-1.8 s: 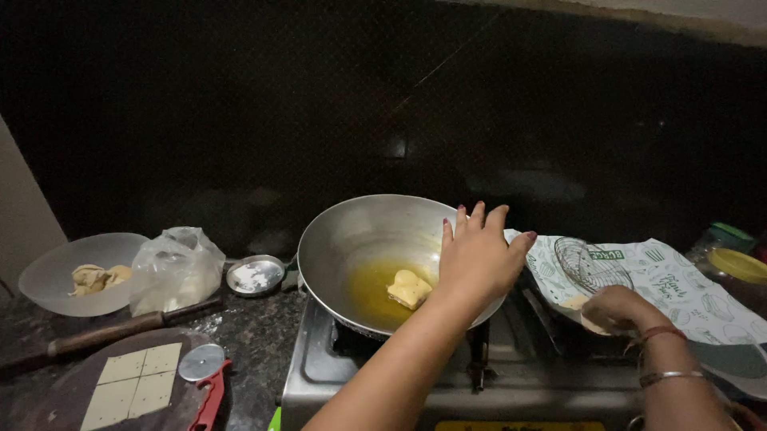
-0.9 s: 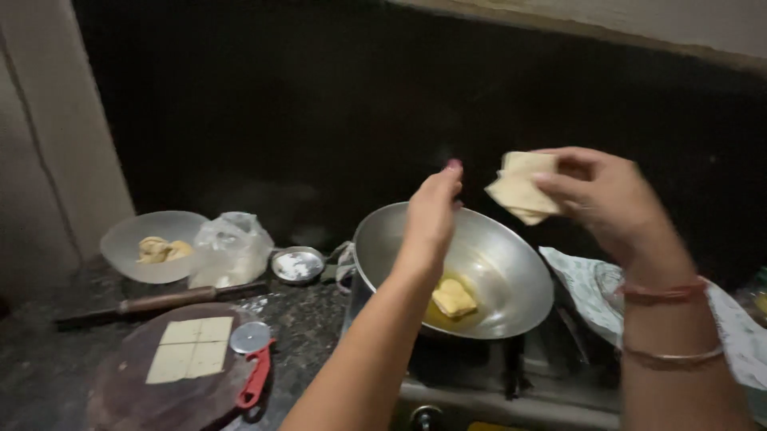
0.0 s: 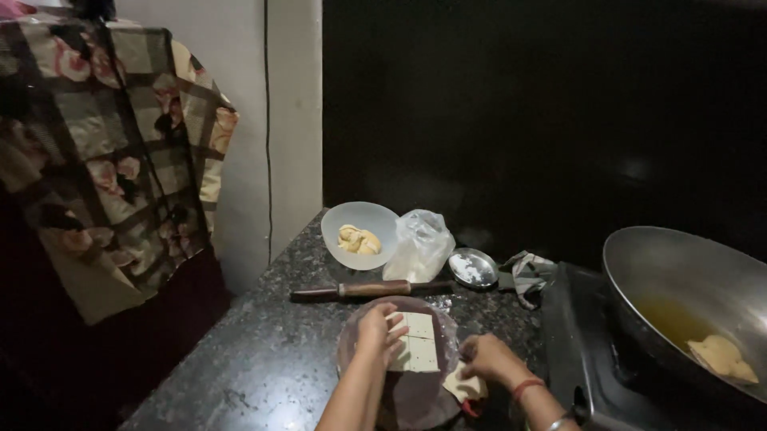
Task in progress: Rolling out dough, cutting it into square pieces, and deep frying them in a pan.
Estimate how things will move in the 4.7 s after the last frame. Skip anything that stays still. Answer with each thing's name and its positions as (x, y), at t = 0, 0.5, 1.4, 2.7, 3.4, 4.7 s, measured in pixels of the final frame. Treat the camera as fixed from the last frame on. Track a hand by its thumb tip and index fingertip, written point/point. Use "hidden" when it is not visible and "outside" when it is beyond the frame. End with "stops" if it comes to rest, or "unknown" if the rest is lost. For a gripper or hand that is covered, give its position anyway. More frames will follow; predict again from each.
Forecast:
raw dough square: (465, 382) (461, 381) (399, 330) (400, 323) (402, 326) (367, 347)
left hand: (387, 307)/(395, 307) (399, 316)/(409, 320) (399, 309)/(419, 320) (411, 322)/(418, 311) (415, 338)/(423, 321) (360, 325)/(358, 311)
right hand: (464, 374)/(464, 351) (470, 384)/(475, 360) (390, 347)/(402, 322) (420, 336)/(417, 330) (430, 324)/(428, 318) (428, 384)/(439, 367)

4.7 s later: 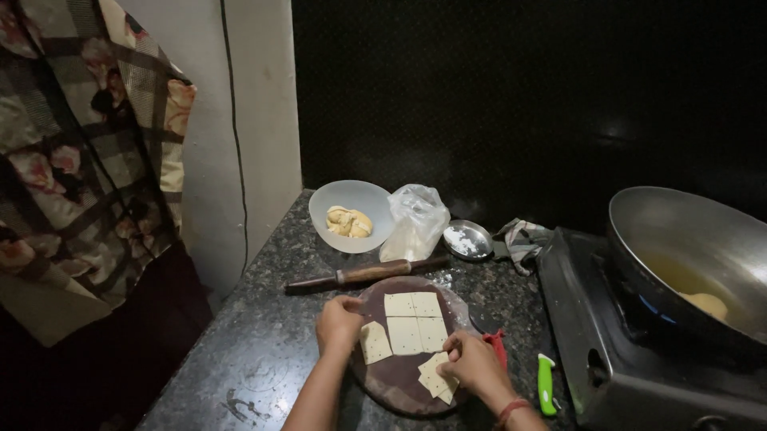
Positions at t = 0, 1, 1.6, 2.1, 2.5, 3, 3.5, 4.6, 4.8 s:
wire skimmer with yellow handle: hidden hidden hidden hidden outside outside outside (758, 274) (732, 278)
raw dough square: (435, 376) (435, 357) (410, 354) (408, 384) hidden hidden hidden hidden hidden
raw dough square: (440, 381) (447, 366) (463, 352) (454, 370) (454, 370) hidden hidden hidden hidden
left hand: (361, 317)/(357, 303) (428, 328)/(439, 347) (399, 324)/(403, 339) (414, 328)/(396, 322) (555, 219)/(544, 215) outside/(760, 218) outside/(755, 224) (749, 184)/(677, 174) (738, 187)/(667, 179)
right hand: (439, 371)/(448, 352) (440, 339)/(441, 330) (457, 339)/(456, 333) (477, 343)/(477, 335) (561, 248)/(560, 222) outside outside outside outside

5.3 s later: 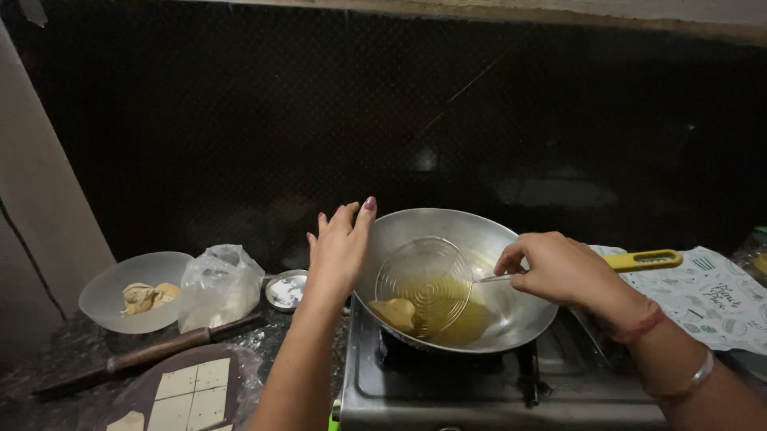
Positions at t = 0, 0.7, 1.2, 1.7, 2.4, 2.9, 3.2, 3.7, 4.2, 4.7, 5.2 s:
wire skimmer with yellow handle: (423, 285) (413, 286) (412, 280) (415, 273) (410, 250) (416, 215) (412, 223) (410, 225) (407, 214) (399, 217) (401, 223)
puffed golden fried dough piece: (394, 312) (409, 292) (411, 282) (411, 279) (396, 260) (406, 217) (403, 224) (399, 225) (396, 214) (390, 219) (391, 224)
left hand: (371, 203)/(356, 205) (354, 200)/(348, 204) (355, 203)/(351, 207) (356, 206)/(349, 211) (355, 217)/(347, 217) (348, 216)/(342, 216) (348, 216)/(343, 216) (350, 217)/(345, 218) (350, 219)/(343, 220) stops
right hand: (508, 282)/(501, 273) (497, 294)/(489, 284) (497, 287)/(491, 275) (500, 282)/(491, 271) (485, 279)/(480, 266) (464, 268)/(450, 247) (462, 284)/(437, 254) (445, 292)/(431, 259) (455, 273)/(439, 247) (432, 280)/(422, 252) (428, 280)/(420, 256)

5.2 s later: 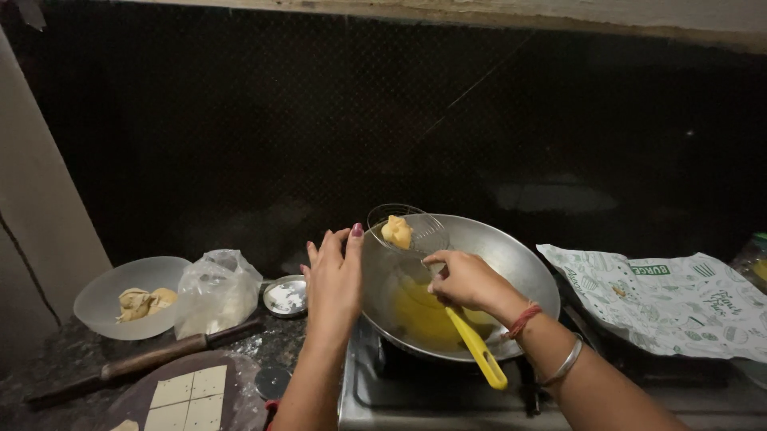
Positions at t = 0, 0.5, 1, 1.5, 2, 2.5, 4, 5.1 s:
wire skimmer with yellow handle: (407, 230) (416, 226) (425, 232) (425, 241) (429, 266) (431, 272) (423, 292) (449, 285)
puffed golden fried dough piece: (397, 231) (407, 229) (415, 236) (411, 247) (415, 274) (415, 281) (410, 300) (435, 295)
left hand: (356, 231)/(349, 231) (356, 229)/(350, 231) (366, 221)/(357, 222) (378, 220)/(366, 220) (378, 222)/(365, 221) (376, 221)/(364, 220) (362, 219)/(358, 222) (367, 222)/(358, 224)
right hand: (435, 288)/(426, 263) (448, 271)/(444, 248) (479, 275)/(460, 249) (499, 273)/(482, 252) (499, 283)/(494, 274) (507, 288)/(502, 278) (511, 301)/(497, 285) (530, 294)/(525, 286)

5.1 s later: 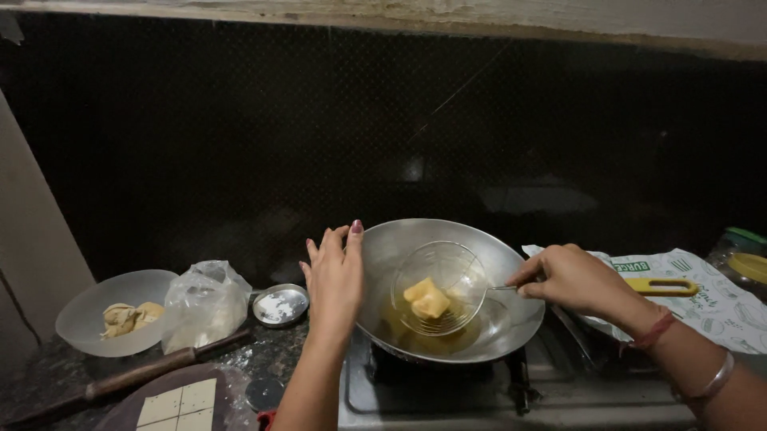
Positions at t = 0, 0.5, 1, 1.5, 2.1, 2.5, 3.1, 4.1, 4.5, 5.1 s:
wire skimmer with yellow handle: (439, 287) (430, 273) (433, 275) (433, 275) (452, 253) (605, 229) (640, 247) (649, 280) (648, 275) hidden
puffed golden fried dough piece: (425, 298) (414, 288) (413, 288) (418, 294) (437, 266) (580, 240) (631, 299) (631, 299) (631, 299) hidden
left hand: (355, 227)/(346, 230) (357, 227)/(347, 228) (358, 230)/(348, 230) (358, 230)/(347, 230) (366, 228)/(355, 229) (387, 226)/(373, 225) (389, 231)/(375, 226) (366, 240)/(353, 238) (356, 241)/(342, 240) (236, 252)/(228, 250)
right hand: (517, 294)/(512, 285) (512, 286)/(506, 280) (517, 290)/(511, 280) (517, 289)/(512, 281) (544, 278)/(539, 270) (694, 267)/(698, 265) (735, 292)/(738, 279) (669, 288)/(671, 294) (655, 298)/(652, 292) (479, 193)/(488, 175)

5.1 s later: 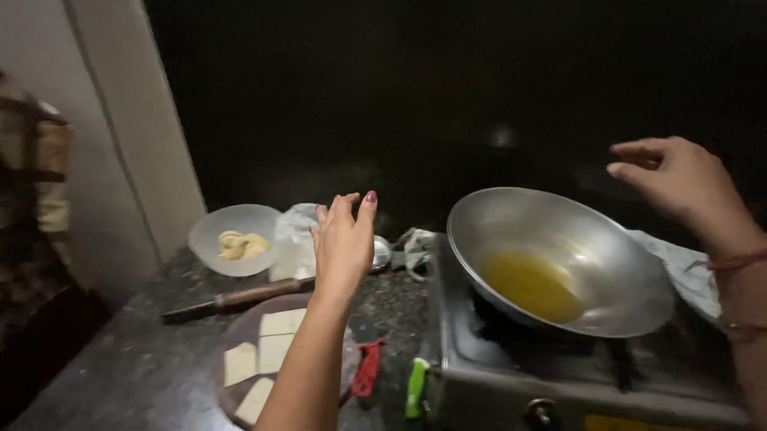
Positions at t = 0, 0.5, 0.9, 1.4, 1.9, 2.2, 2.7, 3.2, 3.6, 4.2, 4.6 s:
knife with green handle: (419, 370) (419, 370) (414, 369) (408, 367) (366, 299) (292, 287) (277, 282) (226, 290) (219, 295) (198, 305) (206, 304)
raw dough square: (240, 363) (240, 363) (234, 365) (228, 364) (230, 355) (225, 351) (213, 349) (200, 345) stops
left hand: (372, 198)/(355, 196) (274, 299)/(271, 298) (250, 349)/(241, 336) (255, 349)/(247, 341) (257, 336)/(259, 323) (256, 328)/(254, 319) (243, 321)/(248, 304) (204, 306)/(229, 297) stops
right hand: (614, 170)/(624, 153) (333, 306)/(337, 287) (397, 326)/(410, 315) (401, 340)/(420, 318) (379, 297)/(384, 279) (323, 295)/(310, 277) (288, 285)/(300, 275) (241, 290)/(247, 297) (230, 299)/(240, 306) (212, 306)/(226, 313) (216, 310)/(229, 320)

